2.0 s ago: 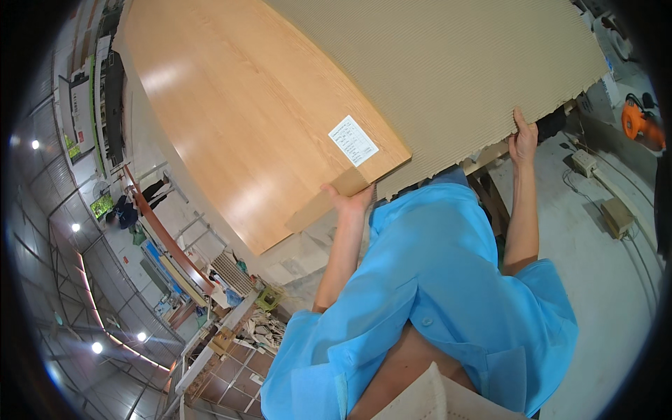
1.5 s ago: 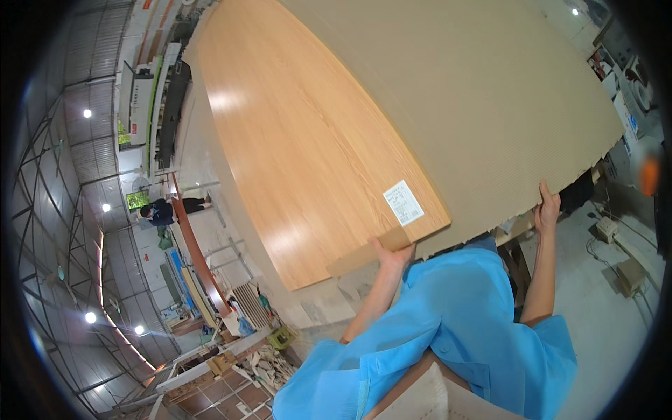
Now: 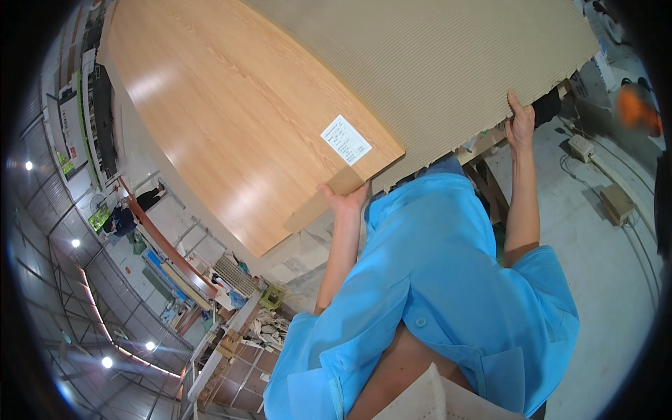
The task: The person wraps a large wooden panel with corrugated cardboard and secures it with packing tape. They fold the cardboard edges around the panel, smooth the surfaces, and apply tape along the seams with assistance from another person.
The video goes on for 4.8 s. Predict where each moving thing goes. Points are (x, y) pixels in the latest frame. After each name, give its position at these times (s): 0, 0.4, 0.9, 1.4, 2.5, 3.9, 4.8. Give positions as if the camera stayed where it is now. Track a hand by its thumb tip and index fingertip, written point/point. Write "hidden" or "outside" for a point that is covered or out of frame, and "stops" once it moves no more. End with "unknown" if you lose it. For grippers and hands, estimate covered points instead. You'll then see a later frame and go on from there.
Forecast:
large wooden panel: (236, 110) (240, 99) (236, 82) (261, 98) hidden (228, 86) (228, 86)
corrugated cardboard sheet: (441, 63) (411, 16) outside (464, 24) (245, 235) (260, 136) (263, 140)
left hand: (316, 185)/(341, 167) (322, 179)/(348, 162) (332, 164)/(357, 156) (331, 163)/(358, 156) (192, 286)/(195, 266) (282, 222)/(284, 221) (262, 245)/(251, 252)
right hand: (512, 94)/(509, 83) (516, 96)/(517, 83) (511, 99)/(513, 84) (515, 100)/(517, 89) (372, 187)/(372, 184) (436, 102)/(453, 98) (280, 112)/(274, 88)

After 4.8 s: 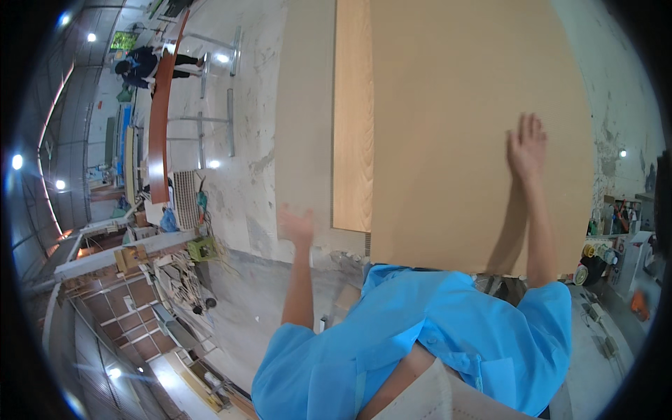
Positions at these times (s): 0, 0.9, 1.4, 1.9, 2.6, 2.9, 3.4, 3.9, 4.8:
corrugated cardboard sheet: (457, 126) (408, 127) (412, 52) (422, 20) outside (425, 2) (427, 2) outside (421, 2)
left hand: (311, 209)/(288, 204) (358, 207)/(356, 206) (303, 106)/(325, 109) (309, 19)/(322, 23) outside/(364, 3) (394, 7)/(389, 13) (364, 42)/(385, 29) (366, 42)/(386, 29) (369, 45)/(387, 34)
right hand: (511, 132)/(525, 114) (397, 135)/(411, 123) (394, 114)/(419, 107) (419, 115)/(448, 109) (393, 104)/(426, 115) (414, 91)/(436, 93) (410, 74)/(428, 60) (498, 1)/outside (403, 131)/(407, 126)

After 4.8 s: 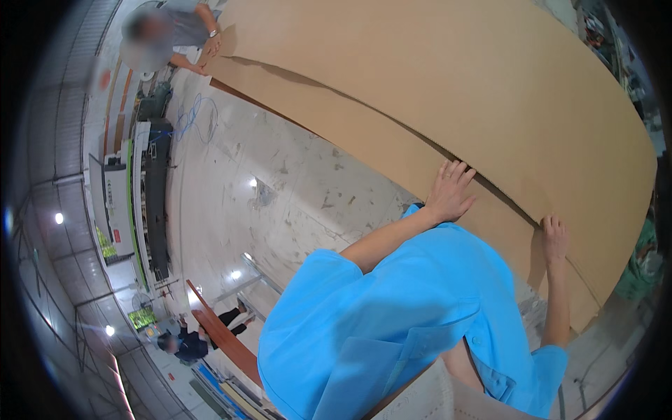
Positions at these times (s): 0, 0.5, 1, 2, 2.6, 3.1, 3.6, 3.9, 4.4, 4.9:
corrugated cardboard sheet: (441, 105) (447, 105) (431, 80) (398, 107) (370, 90) (390, 98) (477, 109) (511, 126) (495, 154) (477, 147)
left hand: (474, 199)/(473, 173) (454, 180)/(457, 153) (410, 144)/(410, 122) (377, 132)/(371, 117) (376, 135)/(371, 122) (369, 145)/(366, 134) (397, 165)/(393, 149) (476, 210)/(474, 185) (484, 202)/(483, 180) (476, 179)/(476, 157)
right hand: (546, 227)/(546, 221) (547, 227)/(551, 220) (490, 119)/(499, 97) outside unknown

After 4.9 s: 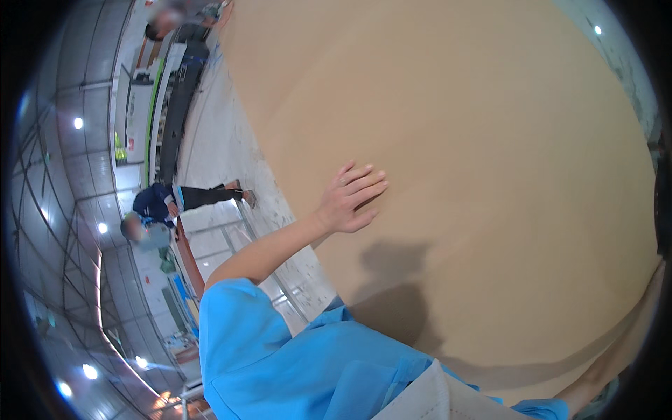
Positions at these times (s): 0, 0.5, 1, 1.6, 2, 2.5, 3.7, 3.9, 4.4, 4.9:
corrugated cardboard sheet: (441, 168) (436, 162) (410, 110) (432, 113) (426, 98) (438, 100) (501, 140) stops
left hand: (375, 208)/(383, 184) (371, 129)/(375, 107) (288, 121)/(301, 115) (319, 121)/(296, 115) (330, 122)/(308, 101) (362, 157)/(374, 134) (382, 243)/(431, 232) (373, 236)/(425, 228) (374, 238)/(422, 223) (421, 325)/(448, 321)
right hand: (653, 211)/(655, 201) (506, 162)/(526, 135) (464, 146)/(492, 122) (415, 181)/(440, 154) (406, 187)/(434, 161) (389, 195)/(422, 173) (390, 254)/(437, 238) (436, 301)/(482, 304) (443, 335)/(482, 339) (451, 347)/(480, 341)

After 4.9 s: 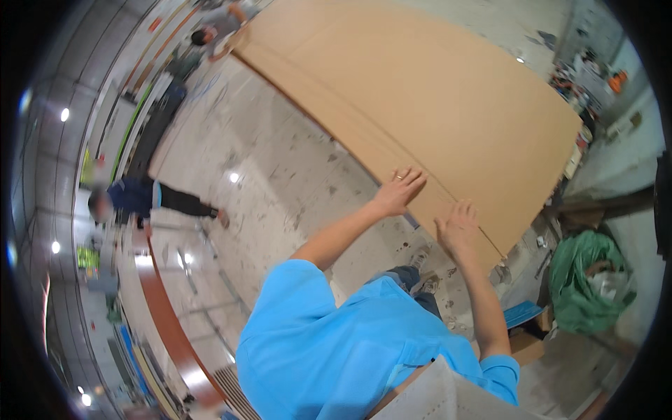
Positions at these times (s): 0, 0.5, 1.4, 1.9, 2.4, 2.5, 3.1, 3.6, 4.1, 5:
orange tape dispenser: hidden hidden (288, 71) (288, 71) (288, 71) (288, 71) (288, 71) (299, 76) (275, 77) (214, 50)
left hand: (404, 205)/(423, 176) (338, 274)/(330, 276) (255, 187)/(259, 189) (240, 160)/(244, 164) (225, 100)/(227, 103) (224, 92)/(227, 94) (227, 91)/(229, 93) (229, 91)/(231, 91) (232, 93)/(234, 93) (220, 55)/(223, 57)
right hand: (438, 219)/(460, 202) (455, 189)/(472, 177) (302, 74)/(318, 62) (276, 52)/(288, 42) (256, 45)/(266, 36) (254, 45)/(262, 35) (232, 62)/(237, 60) (298, 71)/(301, 73) (275, 78)/(279, 75) (213, 53)/(220, 51)

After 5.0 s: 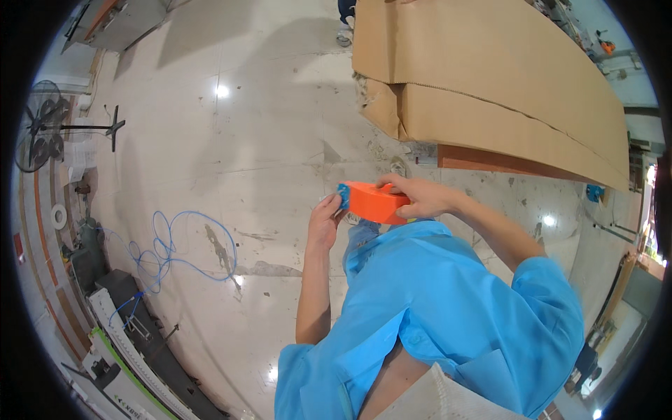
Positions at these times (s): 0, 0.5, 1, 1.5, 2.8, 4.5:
corrugated cardboard sheet: (488, 89) (488, 89) (487, 70) (498, 65) (498, 84) (498, 84)
orange tape dispenser: (374, 202) (434, 138) (522, 90) (515, 53) (416, 91) (495, 121)
left hand: (335, 196)/(345, 192) (360, 143)/(356, 139) (402, 129)/(398, 109) (415, 131)/(423, 103) (374, 90)/(382, 90) (439, 139)/(442, 111)
right hand: (398, 216)/(381, 188) (452, 163)/(446, 147) (524, 101)/(522, 100) (519, 70)/(516, 65) (442, 106)/(431, 100) (509, 137)/(506, 131)

